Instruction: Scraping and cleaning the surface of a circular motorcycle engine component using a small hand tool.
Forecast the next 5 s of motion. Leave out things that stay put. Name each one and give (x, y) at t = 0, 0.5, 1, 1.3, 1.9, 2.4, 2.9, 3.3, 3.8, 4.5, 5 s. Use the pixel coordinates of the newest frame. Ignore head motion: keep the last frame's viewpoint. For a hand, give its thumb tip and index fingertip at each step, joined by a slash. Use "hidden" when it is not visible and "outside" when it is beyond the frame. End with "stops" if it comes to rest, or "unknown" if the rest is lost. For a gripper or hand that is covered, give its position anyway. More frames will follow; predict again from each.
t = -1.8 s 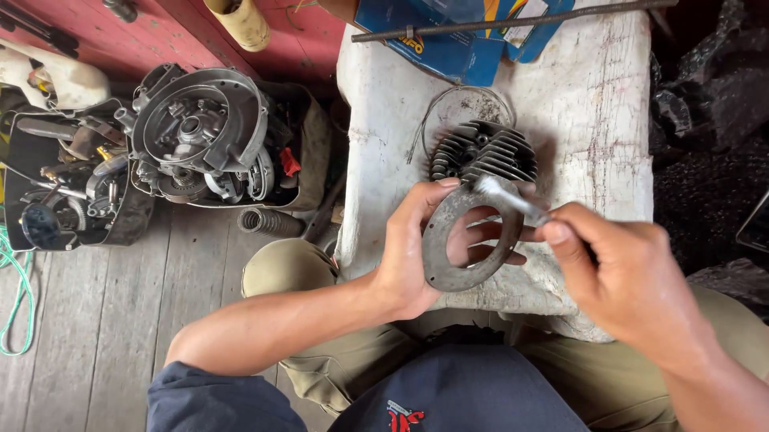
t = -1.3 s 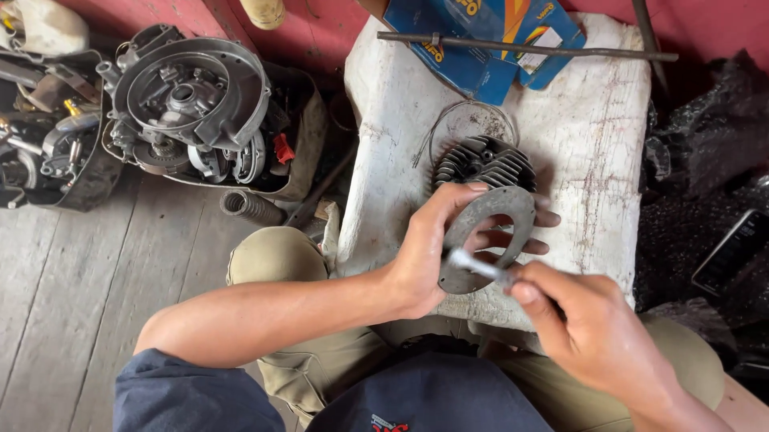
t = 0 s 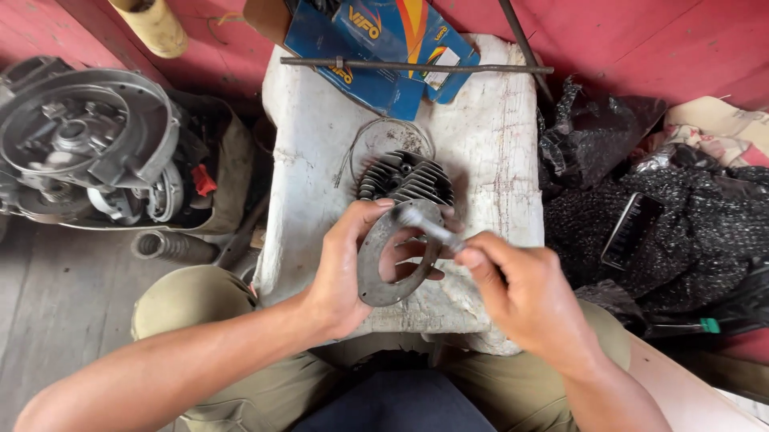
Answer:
small grey toothbrush: (449, 240) (435, 246) (409, 279) (408, 284) (452, 233) (425, 263) (408, 285) (409, 283) (434, 246) (425, 268) (442, 247)
left hand: (387, 203)/(438, 226) (385, 200)/(444, 212) (385, 202)/(449, 221) (386, 203)/(446, 215) (387, 204)/(444, 223) (386, 201)/(445, 217) (384, 205)/(450, 225) (381, 204)/(448, 220) (383, 202)/(443, 217) (386, 200)/(449, 219) (387, 200)/(445, 224)
right hand: (464, 258)/(462, 268) (450, 267)/(454, 282) (426, 290)/(433, 299) (431, 291)/(432, 296) (465, 252)/(463, 265) (439, 281)/(441, 294) (427, 297)/(424, 300) (427, 292)/(436, 302) (451, 263)/(451, 277) (441, 281)/(447, 291) (455, 266)/(459, 280)

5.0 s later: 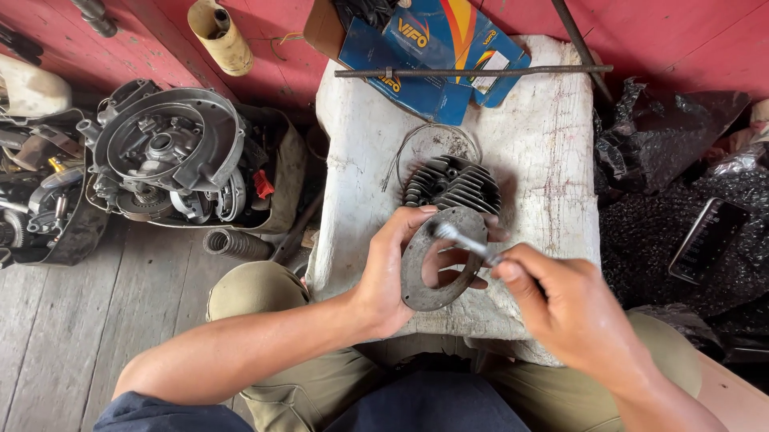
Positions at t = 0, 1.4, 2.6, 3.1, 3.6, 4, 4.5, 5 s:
flat grey metal ring plate: (443, 258) (413, 221) (402, 213) (422, 232) (414, 227) (397, 212) (399, 216) (409, 223)
small grey toothbrush: (488, 254) (487, 276) (471, 282) (461, 295) (454, 294) (465, 282) (506, 263) (467, 290)
left hand: (434, 207)/(491, 231) (378, 179)/(455, 169) (364, 178)/(450, 164) (377, 186)/(464, 181) (370, 182)/(452, 178) (343, 168)/(434, 155) (353, 176)/(437, 156) (377, 189)/(448, 172)
right hand: (501, 273)/(504, 288) (503, 292)/(505, 291) (486, 296)/(493, 304) (479, 304)/(475, 306) (470, 302)/(481, 312) (480, 293)/(492, 302) (515, 268)/(509, 276) (486, 302)/(486, 290)

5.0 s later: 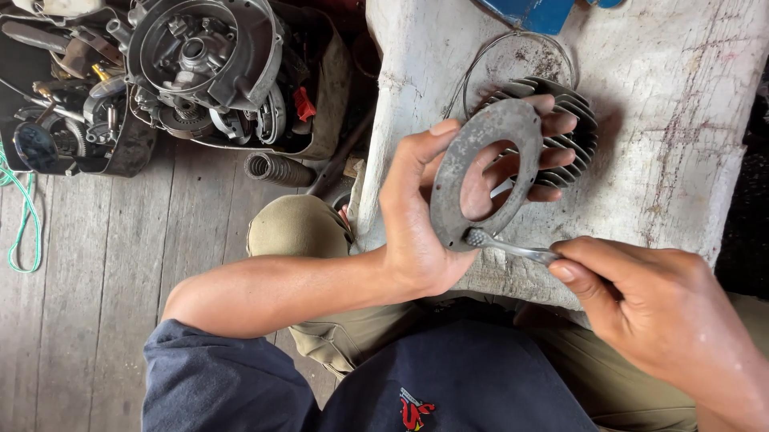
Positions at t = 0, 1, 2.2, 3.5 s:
left hand: (449, 125)/(551, 105) (454, 125)/(547, 112) (466, 132)/(552, 126) (456, 127)/(540, 116)

